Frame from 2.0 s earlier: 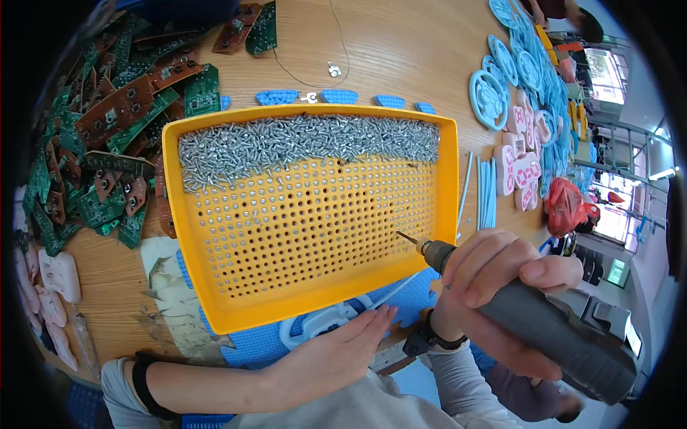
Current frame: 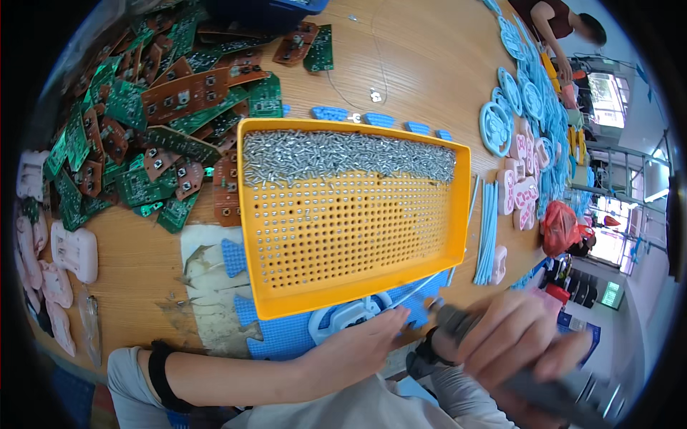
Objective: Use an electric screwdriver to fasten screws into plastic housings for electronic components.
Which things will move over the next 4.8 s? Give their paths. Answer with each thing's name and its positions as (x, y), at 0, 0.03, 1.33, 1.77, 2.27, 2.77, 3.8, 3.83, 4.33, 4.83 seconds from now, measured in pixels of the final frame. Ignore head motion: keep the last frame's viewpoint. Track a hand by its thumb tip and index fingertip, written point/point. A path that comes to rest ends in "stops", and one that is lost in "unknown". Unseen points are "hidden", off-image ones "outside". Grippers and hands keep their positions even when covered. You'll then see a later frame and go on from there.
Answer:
grey electric screwdriver: (526, 375) (534, 358) (378, 395) (353, 389) (467, 397) (540, 300) (519, 391) (508, 400) (396, 395) (380, 391)
blue toy steering wheel with antenna: (349, 319) (349, 318) (355, 318) (359, 317) (347, 320) (349, 317) (356, 310) (356, 310) (362, 308) (361, 307)
left hand: (371, 349)/(386, 323) (371, 348)/(388, 322) (373, 351)/(401, 326) (389, 354)/(410, 331) (375, 361)/(404, 335) unknown
right hand: outside/(551, 369) (545, 418)/(558, 344) outside outside outside/(492, 414) (544, 362)/(542, 262) outside/(566, 360) outside/(546, 386) outside/(429, 427) outside

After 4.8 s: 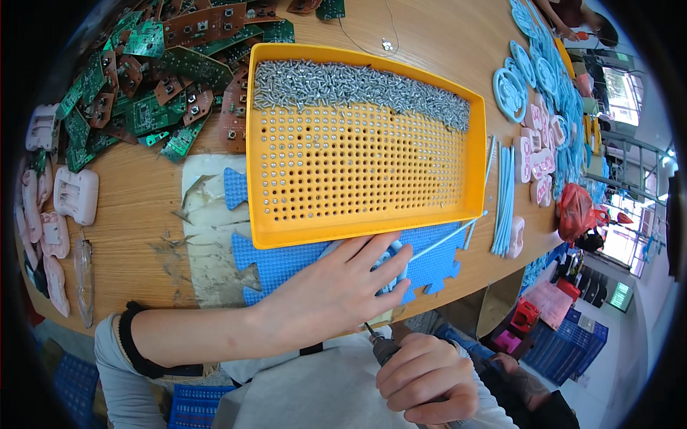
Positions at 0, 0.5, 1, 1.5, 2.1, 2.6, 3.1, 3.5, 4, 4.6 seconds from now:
grey electric screwdriver: (391, 356) (561, 357) (577, 238) (581, 262) (515, 378) (497, 386) (574, 318) (575, 242) (577, 252) (544, 334)
blue toy steering wheel with antenna: (374, 266) (370, 268) (368, 271) (369, 283) (370, 282) (372, 281) (369, 283) (368, 281) (369, 282) (368, 276)
left hand: (356, 326)/(401, 282) (354, 331)/(403, 284) (351, 335)/(405, 283) (351, 333)/(396, 259) unknown
right hand: (406, 425)/(412, 418) (554, 390)/(563, 351) (580, 318)/(572, 188) (598, 352)/(600, 233) (473, 389)/(487, 365) (455, 384)/(468, 373) (572, 362)/(576, 313) (577, 323)/(572, 196) (583, 328)/(581, 206) (524, 386)/(525, 312)

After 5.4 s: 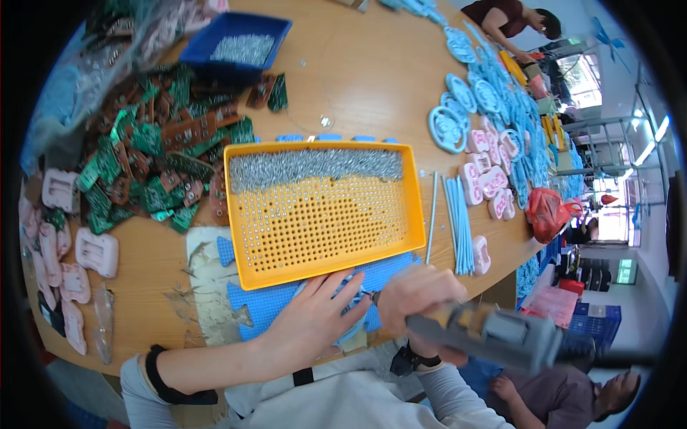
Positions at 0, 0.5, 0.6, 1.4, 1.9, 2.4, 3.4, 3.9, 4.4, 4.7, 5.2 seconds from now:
grey electric screwdriver: (478, 330) (465, 264) (448, 262) hidden hidden hidden (456, 271) stops
blue toy steering wheel with antenna: (338, 302) (226, 397) (217, 398) hidden hidden hidden hidden hidden hidden hidden hidden
blue steering wheel housing: (448, 129) (448, 129) (448, 129) (448, 129) (448, 129) (448, 129) (449, 108) (358, 265) (326, 297) (311, 290) (301, 299)
bunch of blue steering wheel housings: hidden hidden hidden (469, 63) (458, 62) (381, 46) (325, 77) stops
brown circuit board: hidden hidden hidden hidden hidden hidden hidden (193, 130) (204, 285) (196, 310) (200, 315)
left hand: (335, 350)/(359, 300) outside/(238, 407) outside/(208, 410) (259, 338)/(254, 306) (276, 339)/(259, 305) (273, 347)/(258, 315) (219, 296)/(211, 274) (194, 127)/(188, 117) (185, 277)/(183, 264) (192, 310)/(187, 298) (200, 322)/(196, 313)
right hand: (460, 382)/(406, 311) (394, 288)/(391, 225) (374, 286)/(370, 221) (453, 73)/(467, 71) (467, 61)/(480, 67) (376, 59)/(382, 33) (500, 121)/(478, 83) (397, 325)/(398, 236) (341, 354)/(362, 297) (325, 350)/(334, 299) (325, 348)/(324, 304)

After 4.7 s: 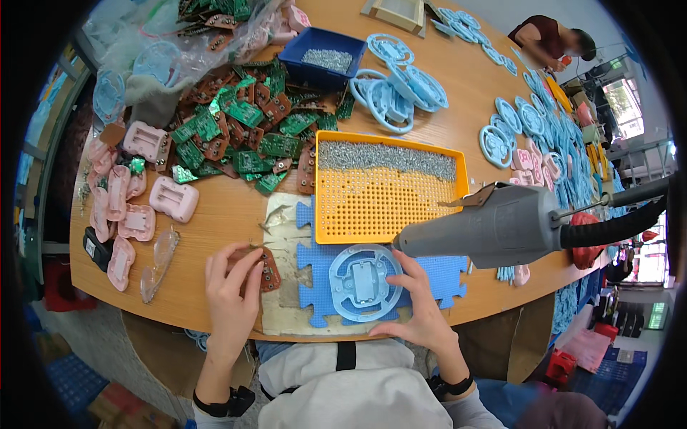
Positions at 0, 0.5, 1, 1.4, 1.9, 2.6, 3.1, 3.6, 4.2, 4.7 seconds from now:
grey electric screwdriver: (488, 227) (488, 227) (488, 227) (488, 227) (488, 227) (488, 227) (488, 227) (488, 227) (488, 227) (517, 246)
blue steering wheel housing: (365, 282) (353, 290) (352, 292) (352, 291) (354, 292) (356, 293) (359, 293) (360, 294) (361, 295) (365, 305)
brown circuit board: (261, 268) (265, 271) (352, 288) (353, 287) (354, 287) stops
thin blue plastic rod: (484, 206) (484, 206) (484, 206) (484, 206) (467, 236) (436, 282) (412, 281) (413, 279) (420, 273) (420, 273)
left hand: (257, 268)/(256, 256) (263, 279)/(263, 268) (340, 302)/(354, 291) (347, 301)/(352, 286) (357, 311)/(352, 287) (356, 313)/(354, 287) (358, 311)/(355, 284) stops
right hand: (370, 331)/(390, 279) (371, 328)/(380, 284) (480, 224)/(486, 220) (480, 218)/(485, 217) (525, 234)/(514, 239) (435, 286)/(434, 278) (416, 288)/(416, 281) (416, 282)/(415, 277) (427, 285)/(437, 267) (509, 265)/(502, 201)

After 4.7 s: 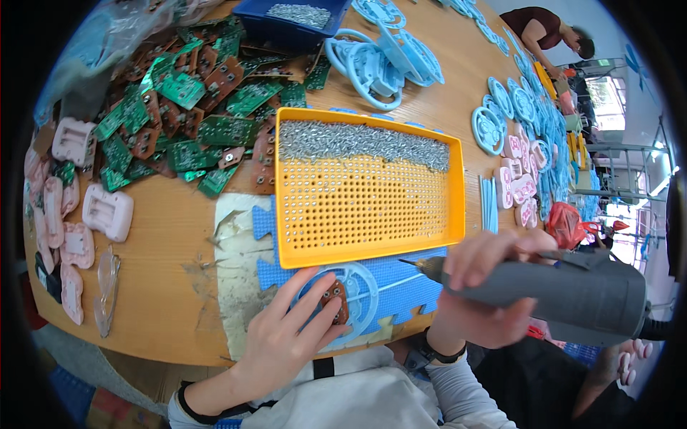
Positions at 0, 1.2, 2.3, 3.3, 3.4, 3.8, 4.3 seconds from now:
grey electric screwdriver: (537, 287) (532, 245) (400, 341) (537, 262) (535, 241) (527, 232) (526, 331)
left hand: (338, 327)/(333, 303) (334, 331)/(328, 307) (340, 331)/(339, 302) (338, 330)/(337, 311) (334, 327)/(335, 310) (333, 327)/(334, 311) (338, 323)/(352, 296)
right hand: (532, 320)/(524, 226) (568, 322)/(543, 206) outside/(426, 376) (569, 326)/(552, 228) (567, 311)/(542, 203) (548, 309)/(522, 192) (553, 395)/(554, 317)

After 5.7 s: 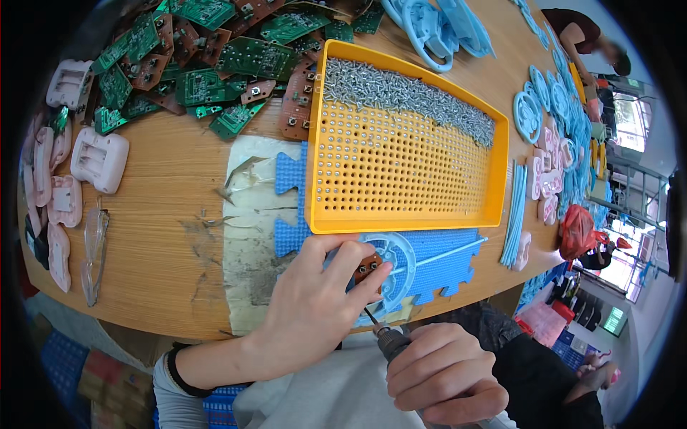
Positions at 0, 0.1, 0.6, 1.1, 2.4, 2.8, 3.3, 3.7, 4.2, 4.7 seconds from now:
grey electric screwdriver: (419, 370) (424, 365) (583, 292) (581, 249) (473, 385) (465, 385) (566, 325) (585, 266) (578, 260) (531, 376)
left hand: (366, 302)/(385, 270) (368, 297)/(385, 269) (359, 301)/(375, 274) (359, 301)/(375, 275) (365, 301)/(382, 273) (364, 303)/(380, 275) (336, 303)/(355, 284) (358, 297)/(369, 275) (360, 298)/(371, 273) (365, 299)/(385, 272)
right hand: outside/(481, 405) (438, 428)/(442, 408) (591, 359)/(603, 263) (580, 318)/(580, 206) (471, 405)/(478, 390) (466, 402)/(475, 390) (578, 381)/(595, 300) (584, 329)/(586, 220) (574, 327)/(573, 212) (536, 420)/(553, 373)

